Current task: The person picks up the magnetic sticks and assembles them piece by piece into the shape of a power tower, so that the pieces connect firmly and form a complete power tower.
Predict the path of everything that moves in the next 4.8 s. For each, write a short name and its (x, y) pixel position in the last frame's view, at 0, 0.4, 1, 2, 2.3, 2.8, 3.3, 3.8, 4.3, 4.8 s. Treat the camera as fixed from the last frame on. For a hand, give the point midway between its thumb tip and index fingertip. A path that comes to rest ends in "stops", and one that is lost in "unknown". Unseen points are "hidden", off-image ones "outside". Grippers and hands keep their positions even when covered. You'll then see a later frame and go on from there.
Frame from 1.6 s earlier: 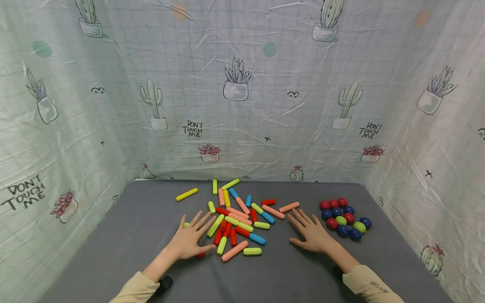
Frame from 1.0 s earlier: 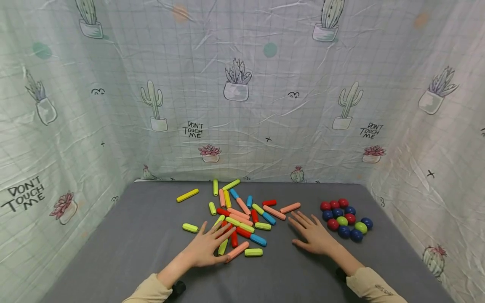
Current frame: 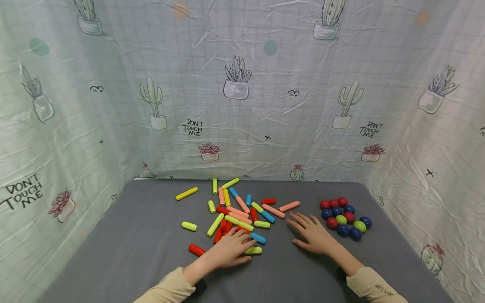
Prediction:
short lime green magnetic stick: (254, 250) (257, 251) (257, 253) (254, 250) (255, 250) (259, 248) (262, 248) (263, 251) (265, 257) (262, 260)
red magnetic ball: (332, 223) (332, 223) hidden hidden hidden (310, 227) (286, 242) (277, 251) (274, 256) (273, 260)
left hand: (253, 252) (253, 256) (251, 254) (249, 254) (250, 253) (254, 250) (258, 251) (258, 255) (260, 260) (258, 263)
right hand: (288, 232) (291, 232) (304, 223) (328, 224) (328, 226) (307, 228) (282, 245) (272, 254) (269, 258) (272, 248)

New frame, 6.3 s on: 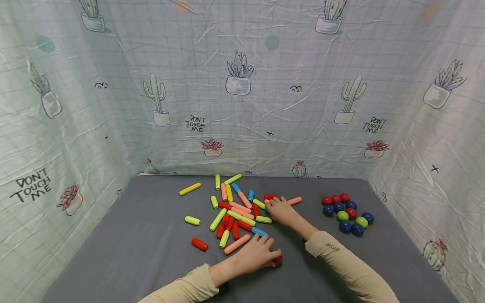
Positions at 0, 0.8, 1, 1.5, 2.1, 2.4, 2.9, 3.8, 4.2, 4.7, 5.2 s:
short lime green magnetic stick: hidden (266, 251) (265, 250) (263, 244) (263, 244) (263, 247) (271, 249) (271, 243) stops
red magnetic ball: (277, 261) (273, 263) (271, 263) (265, 261) (265, 262) (266, 264) (269, 266) (261, 249) (260, 247) hidden hidden
short blue magnetic stick: (268, 210) (275, 215) (276, 216) (280, 243) (276, 257) (278, 261) (284, 267) (272, 265) stops
dark blue magnetic ball: (328, 210) (328, 210) (328, 210) (328, 210) (328, 210) (328, 210) (323, 213) (314, 218) (290, 225) (280, 232) (281, 233)
left hand: (277, 261) (273, 265) (271, 265) (265, 263) (265, 264) (268, 268) (271, 270) (264, 257) stops
right hand: (267, 211) (271, 210) (276, 216) (280, 244) (275, 260) (276, 257) (312, 212) (312, 220) (287, 228) (276, 234) (277, 236)

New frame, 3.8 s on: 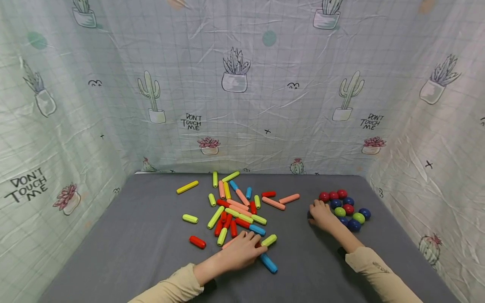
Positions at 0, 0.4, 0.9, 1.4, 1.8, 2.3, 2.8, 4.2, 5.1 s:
dark blue magnetic ball: (311, 215) (287, 223) (277, 230) (278, 231) hidden hidden hidden (279, 233) (280, 236)
short lime green magnetic stick: (259, 220) (259, 220) (259, 220) (259, 220) (259, 220) hidden hidden (289, 246) (285, 252)
left hand: (262, 254) (260, 254) (260, 255) (261, 254) (261, 254) (261, 254) (260, 253) (264, 258) (270, 261)
right hand: (310, 217) (285, 225) (273, 232) (274, 233) (263, 221) (252, 220) (253, 215) (286, 245) (286, 248)

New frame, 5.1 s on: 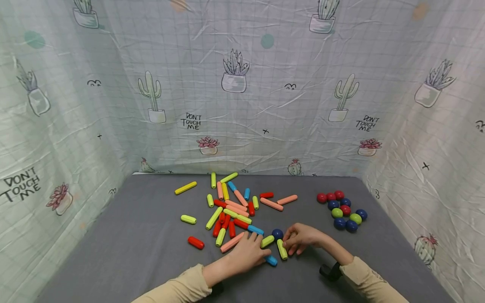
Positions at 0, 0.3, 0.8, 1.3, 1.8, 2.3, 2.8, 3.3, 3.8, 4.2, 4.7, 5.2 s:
short blue magnetic stick: (271, 260) (270, 261) (270, 262) (270, 262) (270, 258) (268, 248) (268, 247) (270, 256) stops
red magnetic ball: (321, 198) (321, 198) (319, 198) (315, 201) (291, 219) (278, 241) (278, 248) (280, 262) (279, 269) (279, 268) (283, 264) (283, 266)
left hand: (267, 258) (267, 260) (265, 260) (267, 260) (266, 258) (263, 250) (262, 250) (266, 256) (266, 256) (261, 251) (258, 249) (257, 251)
right hand: (282, 246) (294, 222) (316, 196) (312, 202) (288, 222) (274, 245) (273, 254) (277, 256) (276, 256) (277, 255) (275, 238) (252, 231)

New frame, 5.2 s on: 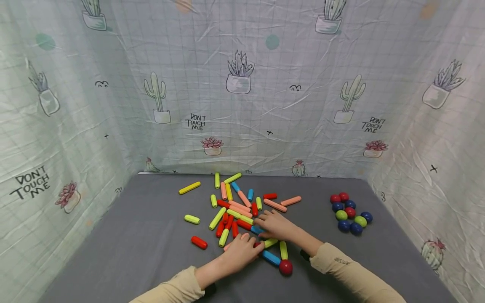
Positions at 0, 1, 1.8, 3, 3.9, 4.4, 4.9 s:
short lime green magnetic stick: (271, 242) (271, 240) (272, 241) (278, 222) stops
red magnetic ball: (258, 247) (259, 245) (260, 248) (263, 221) (263, 222) (263, 220) (264, 217)
short blue magnetic stick: (271, 258) (272, 256) (271, 256) (270, 232) (268, 233) (268, 230) (267, 228)
dark blue magnetic ball: hidden (282, 234) (283, 236) (291, 225) stops
short lime green magnetic stick: (283, 250) (284, 249) (285, 251) (284, 234) (282, 236) stops
red magnetic ball: (286, 268) (286, 266) (285, 268) (277, 246) (274, 247) (272, 244) (270, 243)
short blue magnetic stick: (258, 230) (273, 217) (285, 228) (291, 217) stops
short red magnetic stick: (244, 225) (244, 225) (244, 225) (253, 214) (262, 213) (263, 210) (264, 208)
short red magnetic stick: (235, 231) (235, 231) (235, 231) (235, 231) (235, 231) (234, 235) (245, 225)
left hand: (259, 252) (261, 251) (259, 249) (251, 219) (256, 216) (240, 230) (245, 228)
right hand: (255, 232) (270, 218) (282, 233) (289, 227) stops

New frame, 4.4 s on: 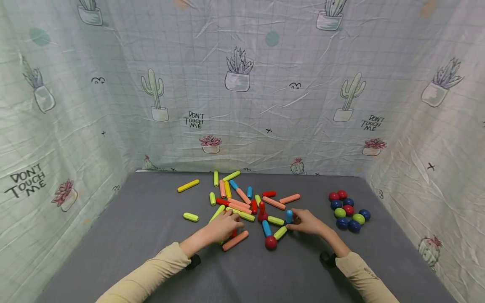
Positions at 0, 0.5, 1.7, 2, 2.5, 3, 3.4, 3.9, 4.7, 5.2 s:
short red magnetic stick: (233, 233) (244, 223) (269, 228) stops
dark blue magnetic ball: (336, 205) (336, 205) hidden hidden (330, 201) (281, 192) (264, 195) stops
red magnetic ball: (333, 196) (333, 196) (333, 196) (333, 196) (333, 196) (333, 196) (333, 196) (333, 196) (326, 198) (322, 199)
left hand: (239, 228) (244, 226) (270, 230) stops
right hand: (287, 224) (288, 225) (318, 198) (331, 199) (328, 200) (278, 194) (262, 197) (271, 192) (330, 197) (321, 200)

